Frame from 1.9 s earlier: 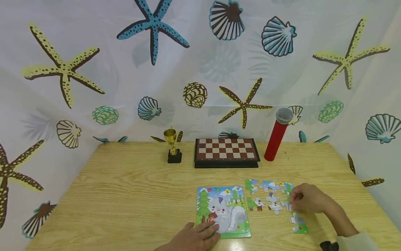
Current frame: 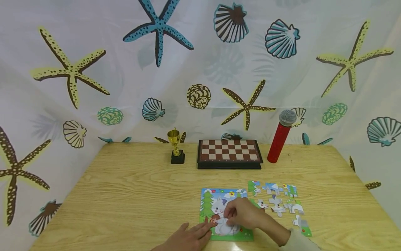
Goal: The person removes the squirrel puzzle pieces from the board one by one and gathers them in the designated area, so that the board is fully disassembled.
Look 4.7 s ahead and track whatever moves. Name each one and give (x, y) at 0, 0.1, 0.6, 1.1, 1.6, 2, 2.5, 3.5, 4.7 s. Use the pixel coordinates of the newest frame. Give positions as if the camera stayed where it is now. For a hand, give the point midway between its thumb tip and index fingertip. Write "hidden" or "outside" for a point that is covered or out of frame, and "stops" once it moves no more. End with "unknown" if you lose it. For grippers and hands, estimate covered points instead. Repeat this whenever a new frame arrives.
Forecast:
puzzle piece with gray squirrel body: (226, 228) (226, 228) (226, 228) (226, 228) (226, 226) (244, 219) (267, 217) (282, 228) hidden
right hand: (213, 212) (214, 212) (213, 211) (214, 211) (217, 209) (232, 202) (251, 200) (263, 209) (210, 204)

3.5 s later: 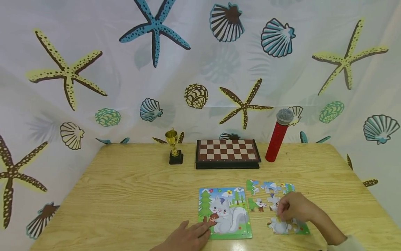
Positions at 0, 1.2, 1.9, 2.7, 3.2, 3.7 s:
corner puzzle piece with tree trunk and acorn: (207, 220) (207, 220) (207, 226) (208, 227) (214, 223) (242, 217)
left hand: (200, 234) (195, 228) (192, 231) stops
right hand: (261, 208) (209, 204) (200, 209) (198, 208) (205, 203) (227, 198)

